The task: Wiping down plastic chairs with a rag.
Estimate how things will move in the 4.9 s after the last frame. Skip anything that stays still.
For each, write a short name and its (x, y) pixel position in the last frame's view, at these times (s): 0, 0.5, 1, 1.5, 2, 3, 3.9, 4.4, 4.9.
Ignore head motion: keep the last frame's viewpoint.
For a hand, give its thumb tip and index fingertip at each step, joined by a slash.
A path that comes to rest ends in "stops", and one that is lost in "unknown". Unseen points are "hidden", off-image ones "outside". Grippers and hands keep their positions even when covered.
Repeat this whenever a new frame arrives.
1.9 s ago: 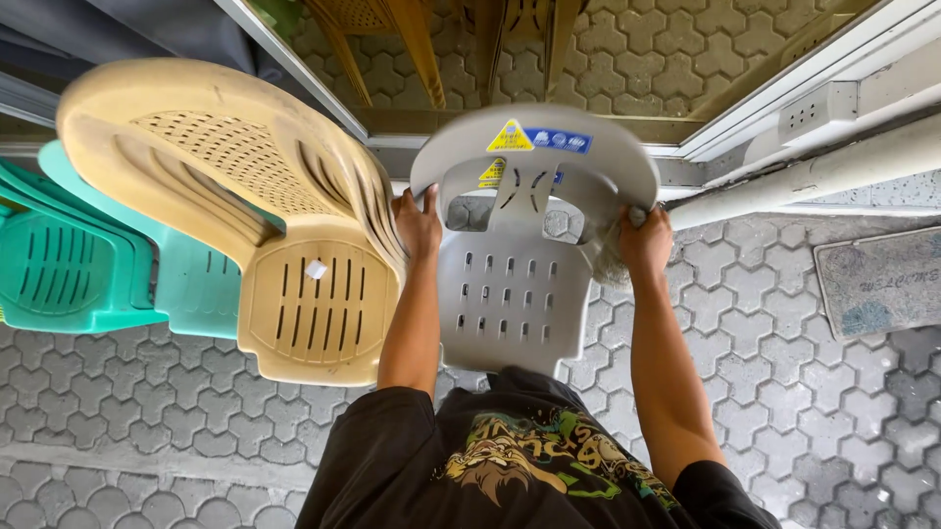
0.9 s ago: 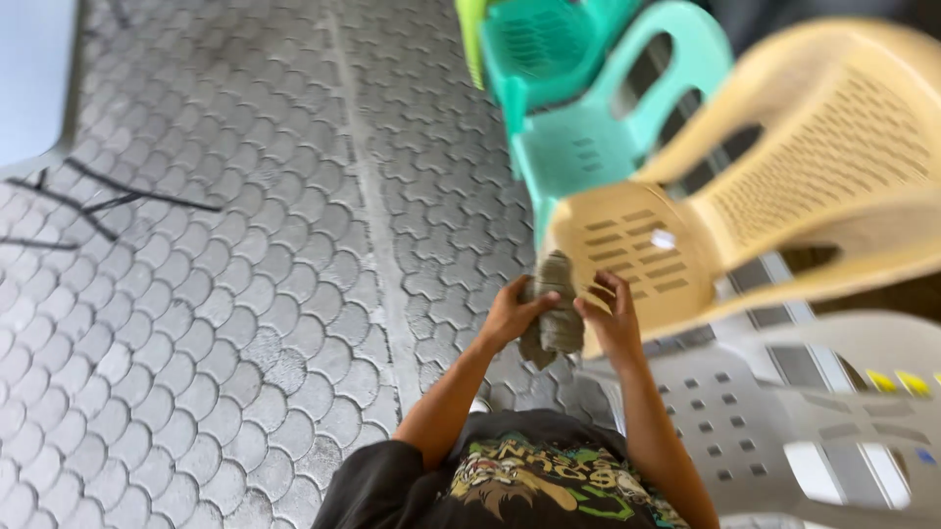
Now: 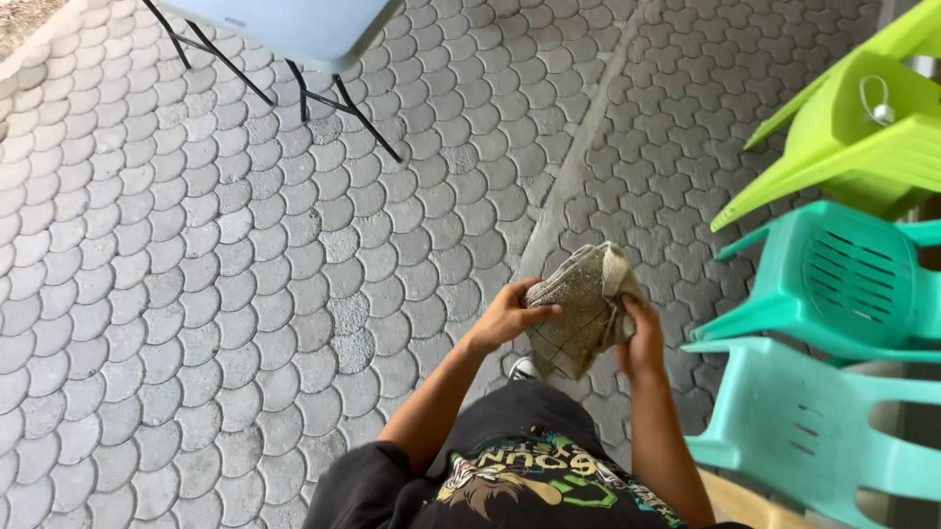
gray-green rag: (579, 309) (492, 111) (494, 34) outside outside outside outside outside outside
left hand: (564, 312)/(557, 295) (486, 99)/(487, 96) (476, 19)/(477, 26) outside outside outside outside outside outside
right hand: (630, 296)/(624, 290) (503, 117)/(510, 96) (514, 26)/(517, 33) outside outside outside outside outside outside

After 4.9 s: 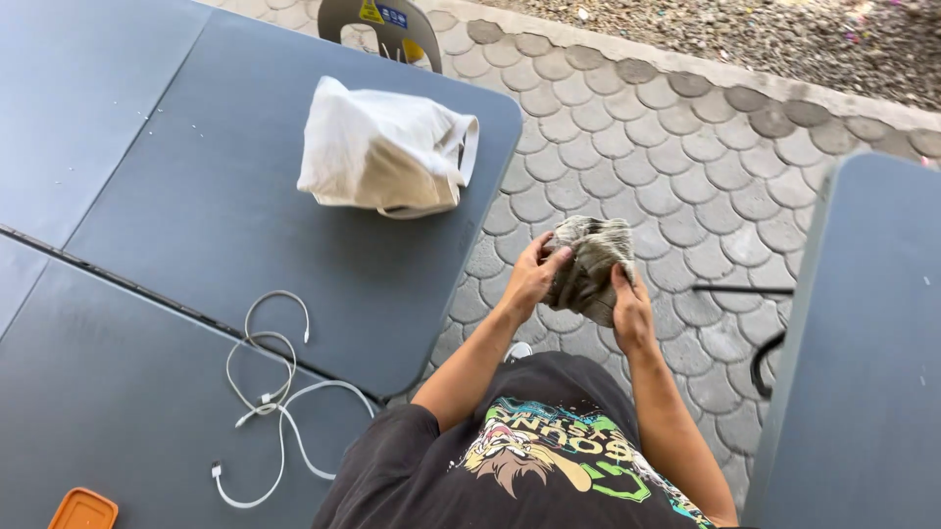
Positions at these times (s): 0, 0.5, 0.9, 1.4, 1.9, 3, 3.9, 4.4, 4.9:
gray-green rag: (588, 266) (613, 80) outside outside outside outside outside outside (522, 38)
gray plastic chair: (382, 32) (382, 32) (382, 32) (382, 32) (366, 41) (420, 28) outside outside outside
left hand: (573, 252)/(556, 233) (587, 50)/(593, 61) outside outside/(366, 18) outside/(356, 26) outside outside outside outside
right hand: (610, 263)/(599, 254) (601, 91)/(606, 88) outside outside outside outside outside outside (525, 22)/(537, 27)

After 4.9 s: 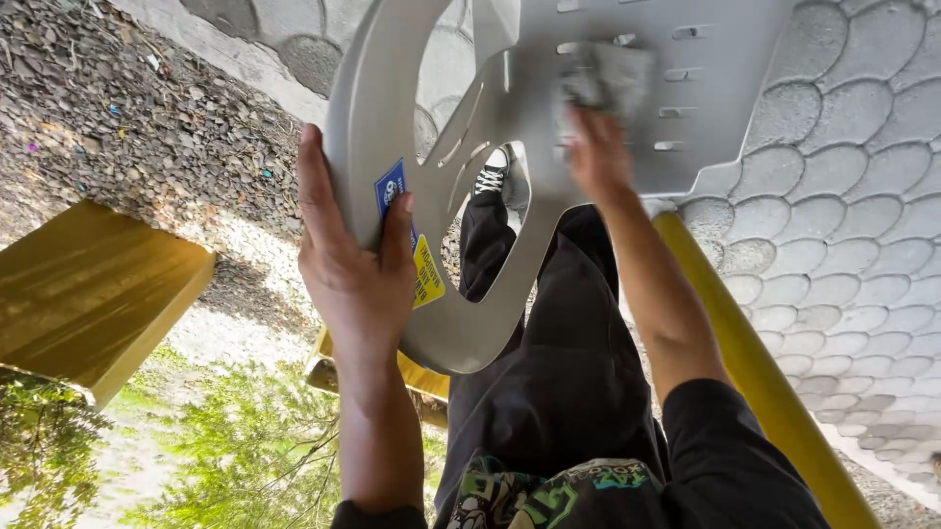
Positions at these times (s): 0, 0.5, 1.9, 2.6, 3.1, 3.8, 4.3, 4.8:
gray-green rag: (606, 88) (684, 49) (416, 235) outside outside outside outside (587, 97)
gray plastic chair: (515, 125) (519, 119) (541, 156) (540, 139) (535, 121) (521, 131) (522, 136) (526, 146)
left hand: (400, 189)/(303, 141) (403, 195)/(305, 144) (335, 220)/(334, 131) (424, 222)/(345, 158) (409, 222)/(341, 162) (401, 211)/(324, 153) (404, 219)/(335, 158) (405, 208)/(321, 162)
right hand: (574, 135)/(566, 101) (633, 116)/(628, 92) (425, 288)/(395, 231) outside (567, 35)/outside (578, 51)/outside (564, 45)/outside (574, 147)/(550, 110)

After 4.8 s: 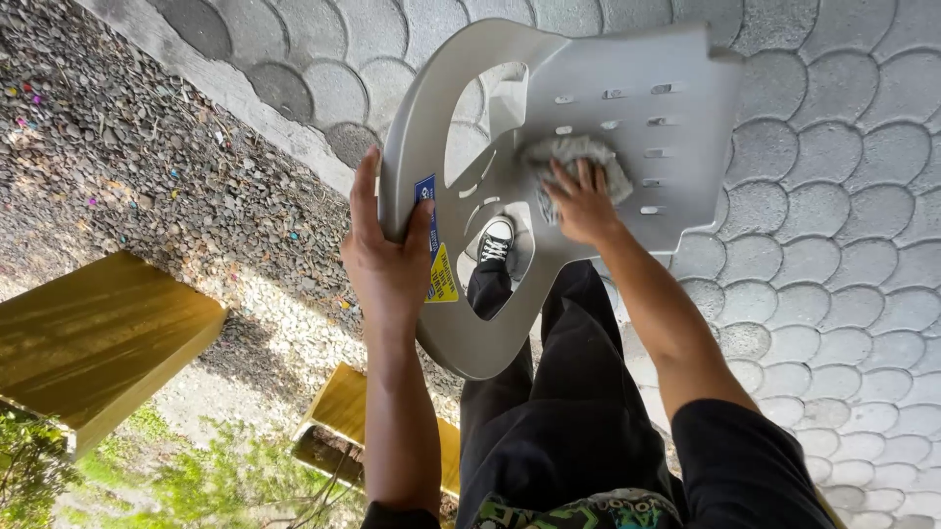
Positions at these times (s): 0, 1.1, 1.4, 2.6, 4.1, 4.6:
gray-green rag: (579, 168) (609, 181) (500, 313) (498, 137) (606, 108) (592, 181)
gray plastic chair: (526, 176) (560, 167) (547, 188) (549, 160) (462, 152) (411, 145)
left hand: (429, 198)/(373, 148) (433, 232)/(377, 203) (392, 246)/(372, 199) (414, 241)/(388, 213) (527, 117)/(511, 115) (453, 153)/(445, 139)
right hand: (569, 209)/(548, 177) (586, 221)/(584, 190) (507, 296)/(485, 277) (509, 170)/(502, 146) (596, 132)/(609, 113) (591, 214)/(577, 178)

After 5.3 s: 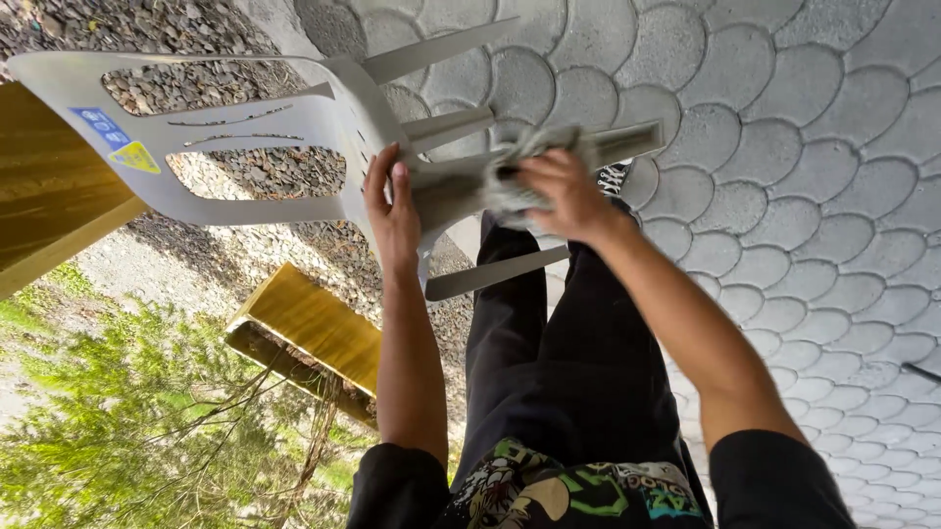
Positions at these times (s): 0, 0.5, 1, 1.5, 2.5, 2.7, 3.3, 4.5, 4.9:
gray-green rag: (529, 173) (482, 194) (469, 214) (519, 185) (553, 78) (525, 69) (577, 103) (578, 118) (528, 140)
gray plastic chair: (350, 150) (359, 165) (359, 170) (374, 151) (362, 55) (355, 25) (327, 22) (319, 6) (327, 28)
left hand: (398, 160)/(395, 139) (417, 168)/(412, 148) (388, 139)/(379, 123) (467, 148)/(449, 111) (484, 92)/(450, 31) (490, 14)/outside outside (450, 2)/outside (449, 27)/outside
right hand: (521, 215)/(509, 174) (474, 241)/(464, 206) (467, 232)/(483, 205) (483, 222)/(524, 167) (522, 108)/(538, 115) (482, 125)/(497, 108) (541, 101)/(579, 80) (561, 143)/(575, 124) (561, 151)/(579, 134)

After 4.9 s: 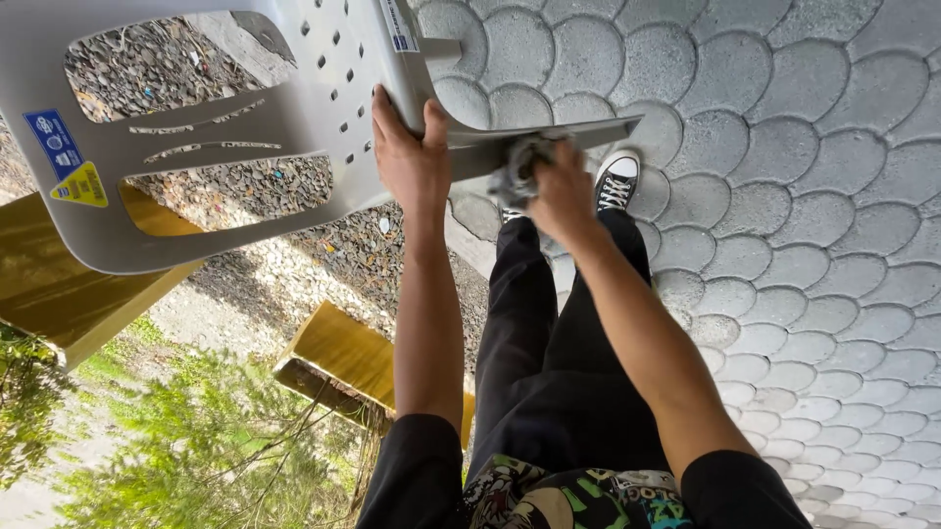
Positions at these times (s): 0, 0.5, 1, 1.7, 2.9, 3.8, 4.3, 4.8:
gray-green rag: (523, 170) (521, 157) (534, 150) (516, 10) (502, 111) (499, 101) (580, 109) (556, 180)
gray plastic chair: (321, 115) (347, 104) (334, 135) (321, 136) (378, 150) (331, 72) (320, 91) (291, 84)
left hand: (422, 97)/(374, 81) (475, 81)/(418, 60) (462, 94)/(404, 78) (419, 201)/(424, 158) (407, 111)/(426, 65) outside/(400, 0) outside/(369, 12) (348, 22)/(370, 42)
right hand: (556, 177)/(572, 160) (507, 173)/(508, 161) (504, 179)/(524, 163) (499, 48)/outside (482, 150)/(483, 97) (506, 139)/(498, 107) (560, 131)/(579, 109) (559, 202)/(561, 172)

